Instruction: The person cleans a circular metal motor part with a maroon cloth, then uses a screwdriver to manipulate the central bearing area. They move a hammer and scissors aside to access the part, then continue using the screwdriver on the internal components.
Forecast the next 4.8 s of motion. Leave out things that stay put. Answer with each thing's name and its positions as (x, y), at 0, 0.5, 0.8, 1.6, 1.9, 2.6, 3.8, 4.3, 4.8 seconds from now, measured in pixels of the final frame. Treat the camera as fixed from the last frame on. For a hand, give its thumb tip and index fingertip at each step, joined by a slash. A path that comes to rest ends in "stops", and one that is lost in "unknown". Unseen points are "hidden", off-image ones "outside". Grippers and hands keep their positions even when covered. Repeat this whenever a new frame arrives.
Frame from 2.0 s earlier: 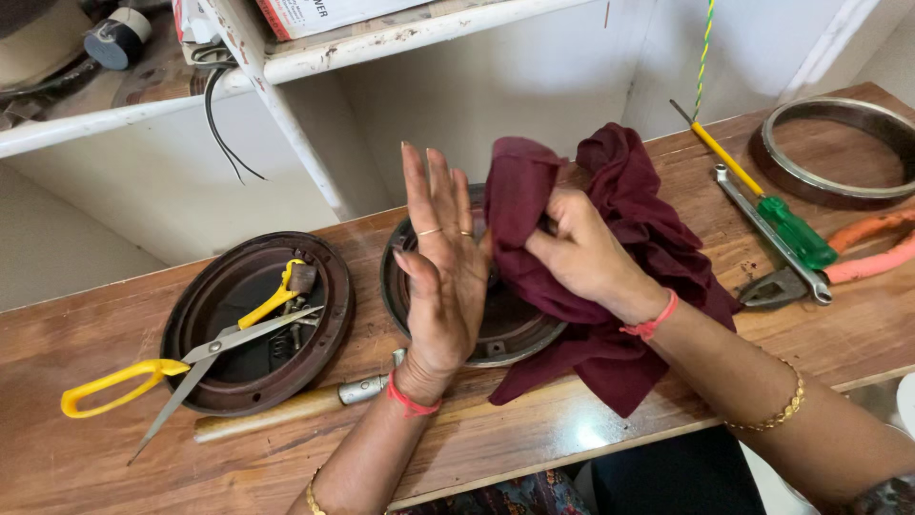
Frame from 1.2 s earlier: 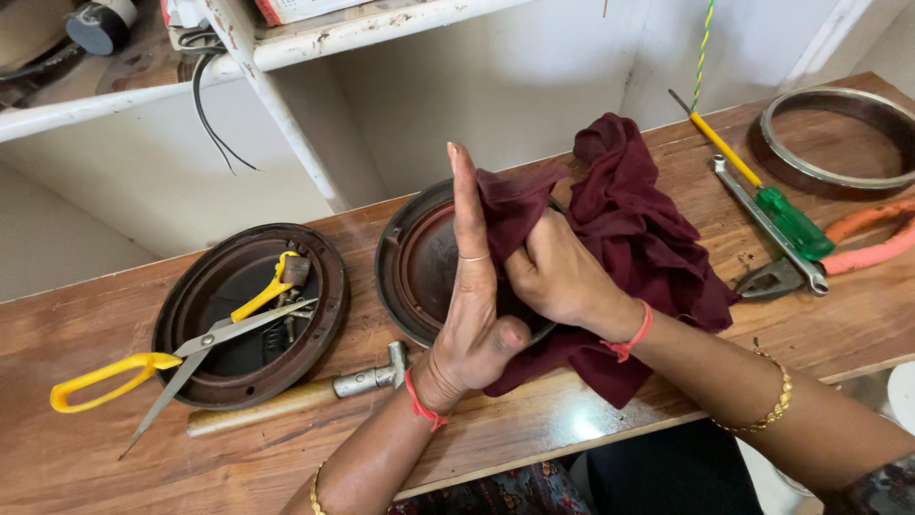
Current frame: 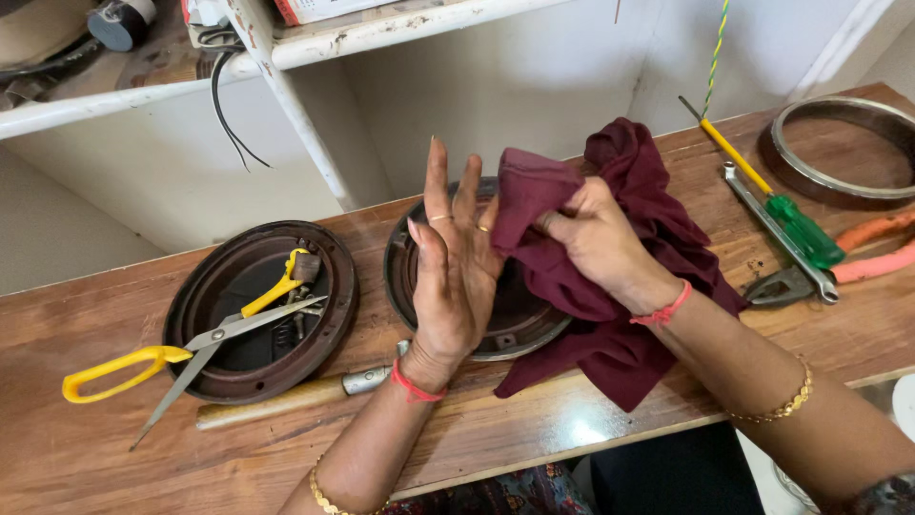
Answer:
maroon cloth: (636, 229) (619, 244) (611, 310) (579, 303) (605, 259) (576, 316) (628, 282) stops
round metal motor cover with central bearing: (489, 272) (491, 270) (496, 266) (494, 269) (494, 268) (499, 269) (494, 251) stops
left hand: (407, 217)/(434, 135) (428, 211)/(405, 225) (421, 202)/(416, 228) (439, 207)/(416, 210) (440, 208)/(418, 214) (444, 208)/(423, 209) (429, 198)/(412, 191) (429, 199)/(411, 195) (435, 209)/(410, 202)
right hand: (543, 212)/(517, 186) (693, 48)/(683, 63) (496, 273)/(478, 255) (554, 176)/(542, 158) (520, 272)/(486, 247) (546, 222)/(514, 213) (614, 187)/(602, 174) (608, 184)/(598, 170) (600, 165)/(596, 150)

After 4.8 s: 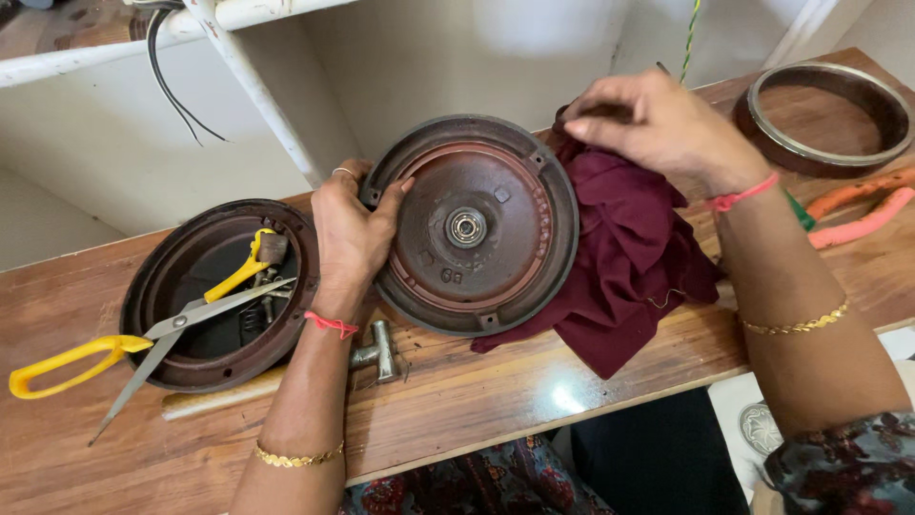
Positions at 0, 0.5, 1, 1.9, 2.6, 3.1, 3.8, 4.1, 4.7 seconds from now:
screwdriver with green handle and yellow shaft: (793, 209) (733, 159) (728, 150) (722, 112) (642, 78) (633, 98) (634, 125) (639, 127) (579, 167)
right hand: (578, 131)/(573, 116) (694, 100)/(713, 83) (685, 117)/(701, 102) (661, 78)/(657, 65) (549, 169)/(542, 167) (539, 192)/(532, 183) (534, 203)/(540, 200) (538, 199)/(539, 195) (540, 153)/(507, 125)

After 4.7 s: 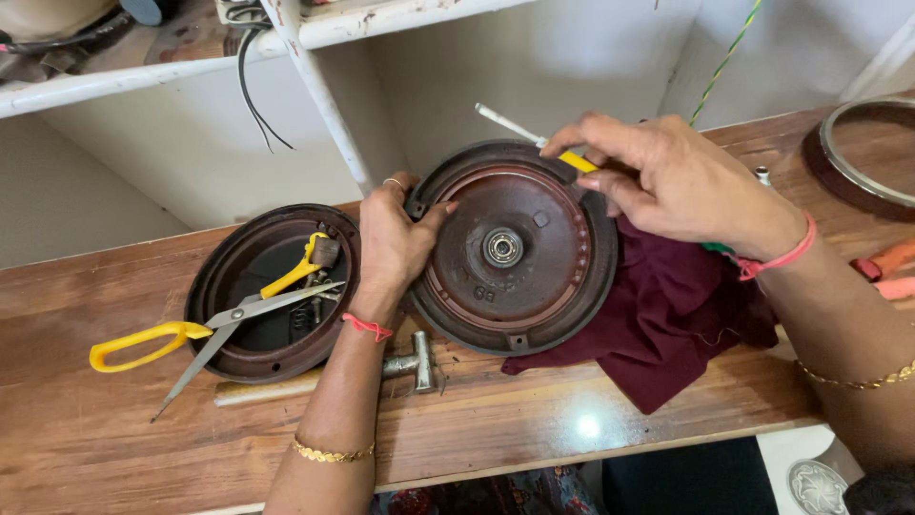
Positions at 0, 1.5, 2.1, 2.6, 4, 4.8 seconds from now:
screwdriver with green handle and yellow shaft: (636, 197) (636, 109) (630, 129) (613, 141) (645, 121) (555, 162)
right hand: (594, 179)/(562, 150) (533, 189)/(549, 208) (526, 204)/(541, 214) (509, 225)/(539, 214) (522, 199)/(551, 209) (500, 225)/(525, 207)

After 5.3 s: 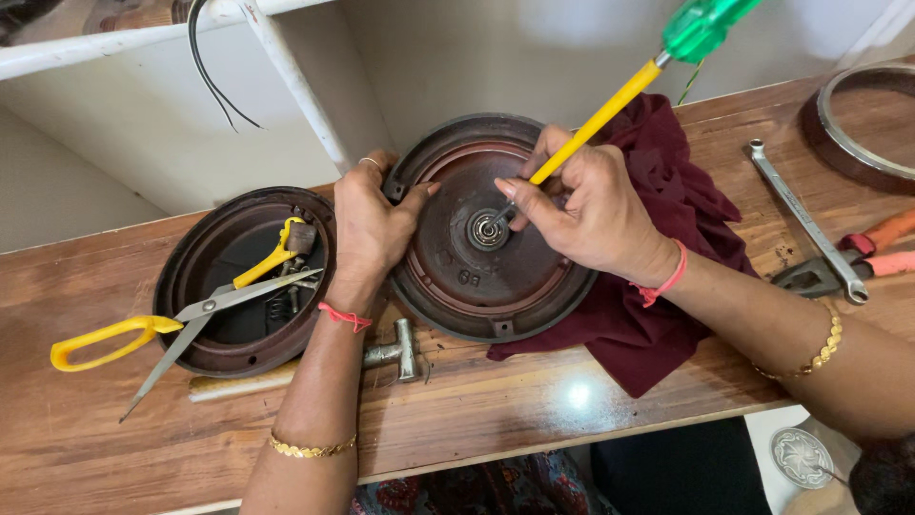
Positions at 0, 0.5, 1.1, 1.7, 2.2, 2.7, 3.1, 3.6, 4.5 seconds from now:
screwdriver with green handle and yellow shaft: (646, 74) (616, 94) (619, 72) (591, 128) (598, 125) (625, 133) (592, 179) (654, 217) (701, 240)
right hand: (506, 187)/(532, 188) (499, 195)/(523, 196) (501, 188)/(523, 189) (492, 210)/(514, 201) (493, 207)/(516, 201) (499, 215)/(515, 209) (498, 229)/(513, 222) (528, 239)/(526, 231) (534, 243)/(543, 232)

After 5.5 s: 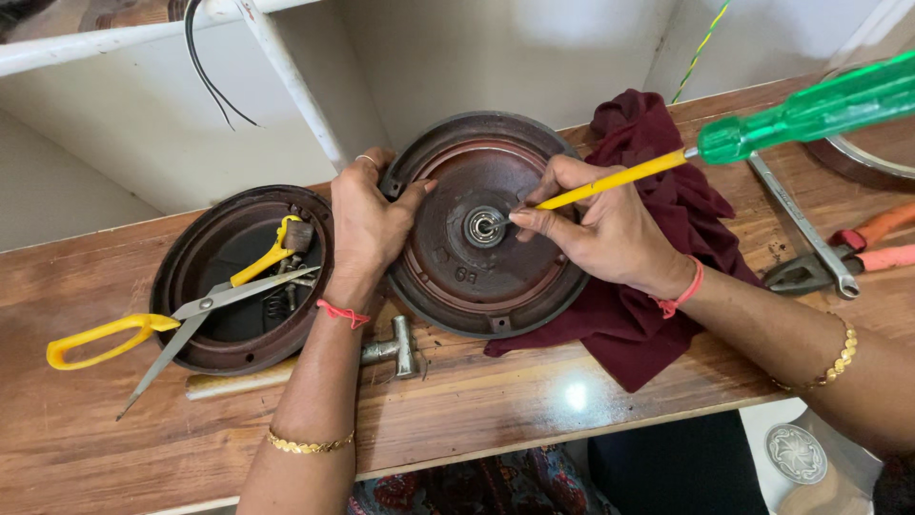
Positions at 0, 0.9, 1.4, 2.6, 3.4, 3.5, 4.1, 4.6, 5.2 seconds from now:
screwdriver with green handle and yellow shaft: (672, 159) (670, 132) (632, 212) (634, 71) (629, 117) (630, 119) (622, 127) (632, 144) (611, 190)
right hand: (519, 216)/(540, 211) (513, 201)/(536, 202) (499, 227)/(525, 218) (508, 182)/(523, 181) (503, 206)/(525, 205) (503, 208)/(525, 206) (502, 214)/(521, 213) (504, 214)/(524, 212) (506, 234)/(521, 217)

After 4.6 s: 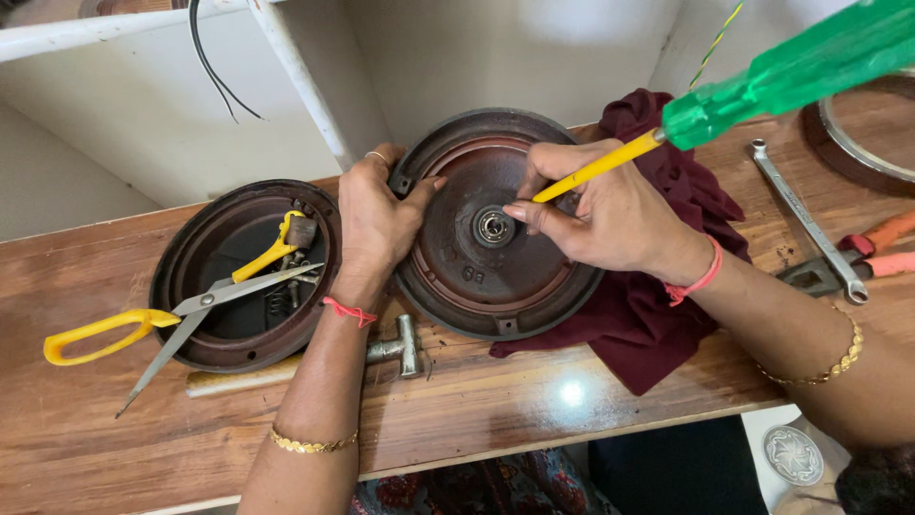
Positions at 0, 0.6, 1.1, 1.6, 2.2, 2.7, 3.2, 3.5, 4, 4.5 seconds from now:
screwdriver with green handle and yellow shaft: (646, 142) (623, 188) (620, 183) (616, 159) (620, 159) (622, 133) (638, 94) (620, 143) (600, 153) (608, 162)
right hand: (514, 211)/(534, 209) (515, 231)/(532, 214) (513, 229)/(533, 219) (507, 223)/(534, 216) (509, 222)/(531, 215) (507, 212)/(534, 207) (509, 191)/(538, 197) (504, 205)/(538, 206) (499, 212)/(534, 209) (497, 211)/(536, 210)

